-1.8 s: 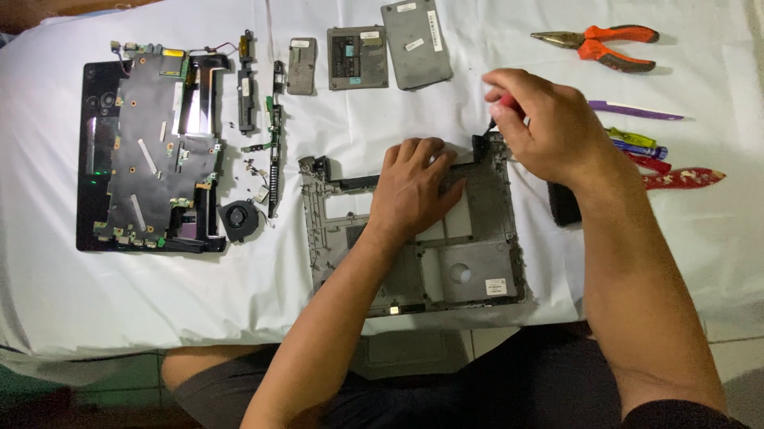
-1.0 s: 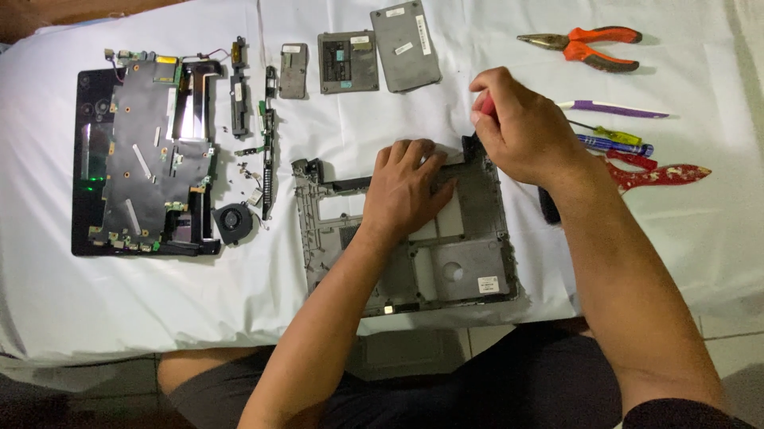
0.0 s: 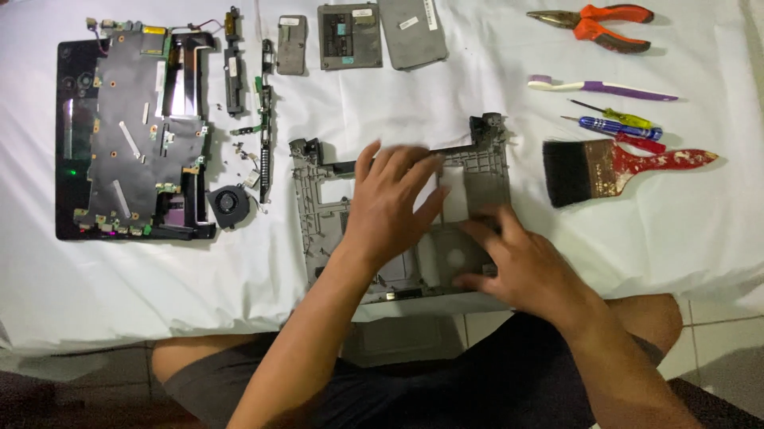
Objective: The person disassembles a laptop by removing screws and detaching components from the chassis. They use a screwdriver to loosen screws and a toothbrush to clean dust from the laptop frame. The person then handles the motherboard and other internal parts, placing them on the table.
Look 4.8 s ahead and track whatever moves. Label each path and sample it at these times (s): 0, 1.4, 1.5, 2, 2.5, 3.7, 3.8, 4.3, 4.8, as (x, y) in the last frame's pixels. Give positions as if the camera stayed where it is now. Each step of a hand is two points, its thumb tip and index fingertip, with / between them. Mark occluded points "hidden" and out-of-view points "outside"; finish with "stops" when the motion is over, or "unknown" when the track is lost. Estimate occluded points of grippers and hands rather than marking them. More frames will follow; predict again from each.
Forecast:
laptop bottom chassis: (406, 220) (414, 190) (414, 183) (395, 158) (397, 156) (392, 160) (397, 161) stops
red and black handled screwdriver: hidden (501, 247) (502, 240) hidden hidden (397, 256) (407, 256) (541, 195) (640, 58)
left hand: (441, 188)/(439, 161) (331, 245)/(326, 219) (330, 246)/(326, 221) (337, 236)/(323, 205) (338, 236)/(323, 203) (330, 233)/(327, 211) (334, 235)/(328, 211) (332, 236)/(324, 201) (337, 238)/(326, 201)
right hand: (455, 278)/(465, 227) (461, 263)/(486, 222) (460, 254)/(486, 212) (400, 241)/(400, 227) (388, 236)/(391, 230) (399, 241)/(389, 226) (408, 242)/(398, 227) (526, 180)/(552, 144) (619, 54)/(650, 47)

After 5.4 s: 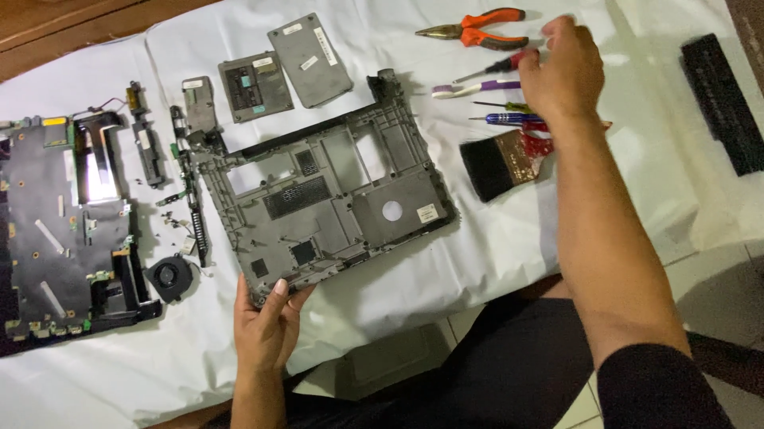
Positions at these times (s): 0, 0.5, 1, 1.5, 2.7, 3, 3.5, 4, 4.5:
laptop bottom chassis: (328, 193) (337, 185) (324, 191) (326, 189) (346, 184) (326, 185) (334, 185) stops
purple and white toothbrush: (492, 86) (482, 74) (312, 259) (332, 264) (330, 285) (345, 270) (336, 279) (377, 259) (362, 263)
left hand: (280, 284)/(261, 251) (290, 280)/(275, 242) (294, 287)/(272, 258) (303, 288)/(277, 259) (277, 276)/(285, 251) (257, 276)/(273, 248) (258, 276)/(275, 258) (256, 276)/(273, 250) (260, 276)/(266, 246)
right hand: (535, 54)/(544, 33) (501, 84)/(500, 70) (336, 256)/(322, 254) (354, 261)/(342, 259) (345, 283)/(335, 282) (378, 274)/(353, 263) (363, 286)/(342, 272) (405, 269)/(383, 253) (380, 272)/(369, 261)

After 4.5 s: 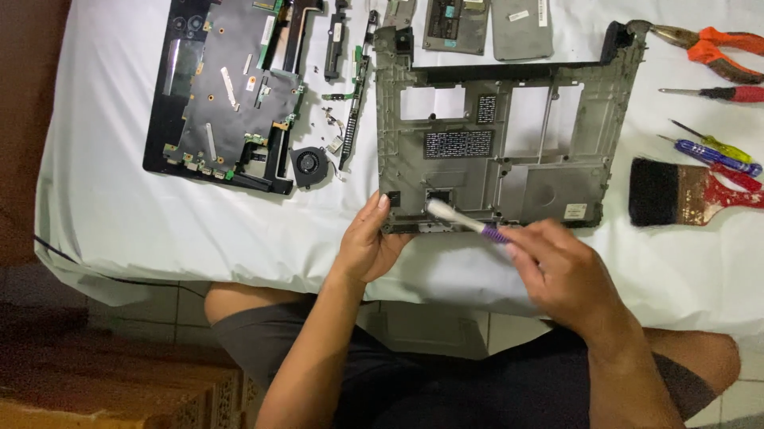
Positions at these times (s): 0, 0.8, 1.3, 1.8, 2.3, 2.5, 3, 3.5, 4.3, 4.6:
laptop bottom chassis: (499, 148) (497, 149) (496, 149) (496, 149) (499, 173) (489, 165) (540, 137) (497, 186) (485, 166) (485, 169)
purple and white toothbrush: (489, 232) (481, 237) (511, 234) (514, 260) (603, 203) (603, 188) (731, 151) (693, 156) (633, 159) (618, 166)
left hand: (385, 203)/(400, 178) (382, 203)/(397, 180) (383, 201)/(402, 184) (384, 200)/(403, 183) (390, 200)/(410, 185) (384, 197)/(376, 185) (382, 175)/(380, 180) (363, 160)/(379, 130) (398, 150)/(398, 121) (483, 166)/(441, 112)
right hand: (507, 248)/(499, 233) (497, 251)/(487, 240) (534, 250)/(520, 231) (533, 274)/(518, 255) (588, 218)/(608, 220) (582, 204)/(606, 203) (699, 161)/(683, 179) (642, 169)/(650, 154) (601, 172)/(603, 165) (594, 174)/(594, 165)

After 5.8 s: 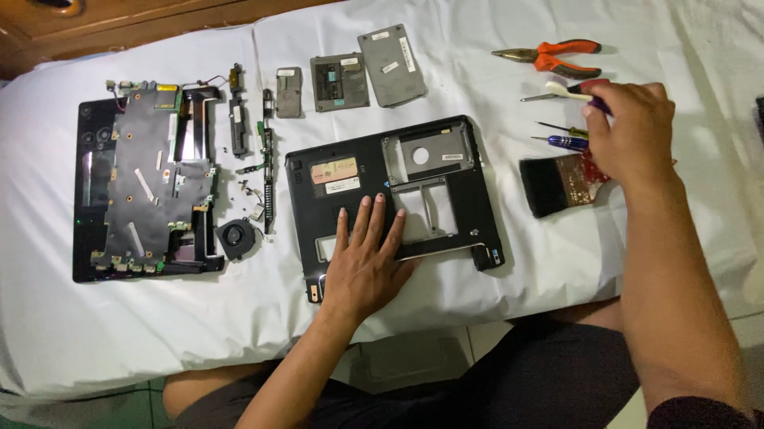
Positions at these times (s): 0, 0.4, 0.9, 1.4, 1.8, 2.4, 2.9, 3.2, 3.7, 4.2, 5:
purple and white toothbrush: (597, 101) (577, 114) (548, 119) stops
laptop motherboard: (153, 179) (153, 179) (153, 179) (153, 179) (147, 181) (153, 175) (155, 166) (159, 165) (159, 152) (281, 192) (311, 172)
left hand: (421, 262)/(403, 210) (418, 265)/(403, 213) (368, 245)/(357, 206) (165, 210)/(107, 187) (177, 233)/(105, 181) (178, 238)/(103, 178) (177, 238)/(91, 177) (177, 233)/(79, 181) (205, 238)/(43, 208) (212, 234)/(229, 202) (268, 212)/(265, 202)
right hand: (589, 108)/(585, 90) (587, 117)/(576, 104) (583, 129)/(576, 108) (575, 154)/(575, 143) (572, 153)/(577, 141) (311, 144)/(312, 131) (216, 171)/(219, 156) (211, 175)/(209, 145) (220, 156)/(214, 136) (350, 171)/(342, 144) (375, 143)/(367, 124)

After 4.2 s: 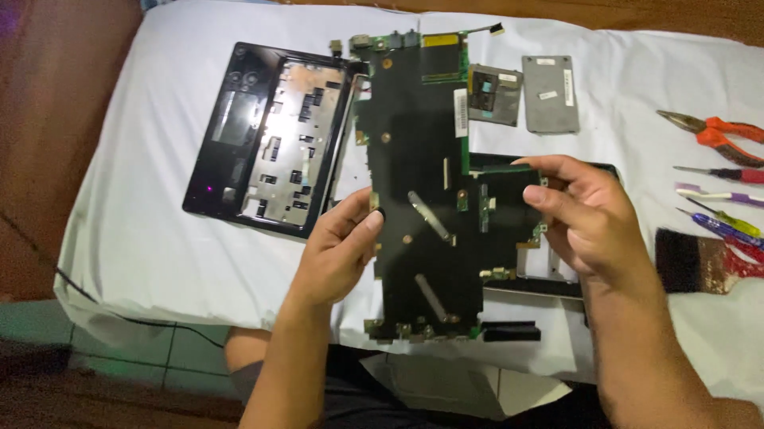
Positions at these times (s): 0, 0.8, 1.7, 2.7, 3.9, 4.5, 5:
laptop motherboard: (430, 191) (463, 179) (525, 204) (544, 225) (558, 214) (564, 234) (561, 240)
left hand: (378, 216)/(394, 187) (428, 209)/(425, 198) (497, 251)/(501, 240) (427, 196)/(429, 188) (421, 208)/(422, 187) (423, 230)/(426, 206) (426, 242)/(434, 233)
right hand: (528, 195)/(523, 164) (561, 174)/(553, 152) (525, 169)/(544, 126) (526, 188)/(545, 141) (528, 191)/(548, 138) (519, 214)/(521, 174) (509, 234)/(499, 198)

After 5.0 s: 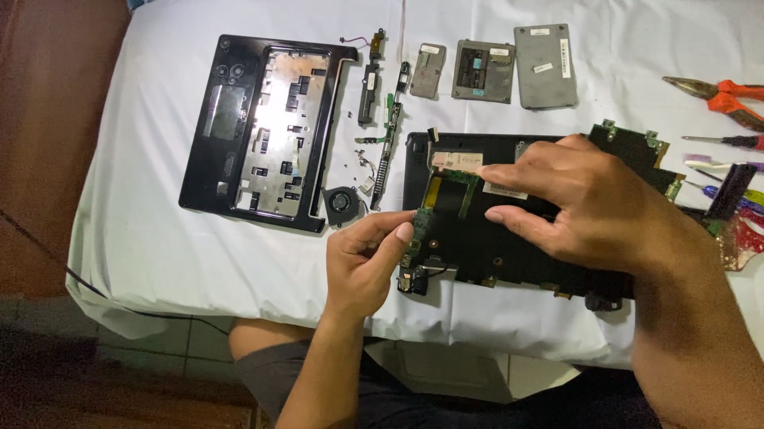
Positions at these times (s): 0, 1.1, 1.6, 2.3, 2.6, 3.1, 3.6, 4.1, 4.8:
laptop motherboard: (549, 220) (545, 221) (552, 210) (581, 146) (565, 168) (557, 173) (553, 151) (554, 153) (573, 165)
left hand: (407, 227)/(417, 218) (405, 215)/(411, 226) (411, 219)/(414, 209) (391, 209)/(393, 238) (403, 185)/(482, 172) (443, 220)/(446, 208) (430, 230)/(444, 194) (428, 233)/(442, 198) (445, 252)/(457, 216)
right hand: (493, 216)/(480, 179) (484, 217)/(473, 181) (492, 208)/(481, 165) (524, 151)/(538, 134) (529, 169)/(513, 177) (526, 225)/(517, 229) (491, 265)/(479, 247) (506, 265)/(508, 257) (508, 257)/(477, 228)

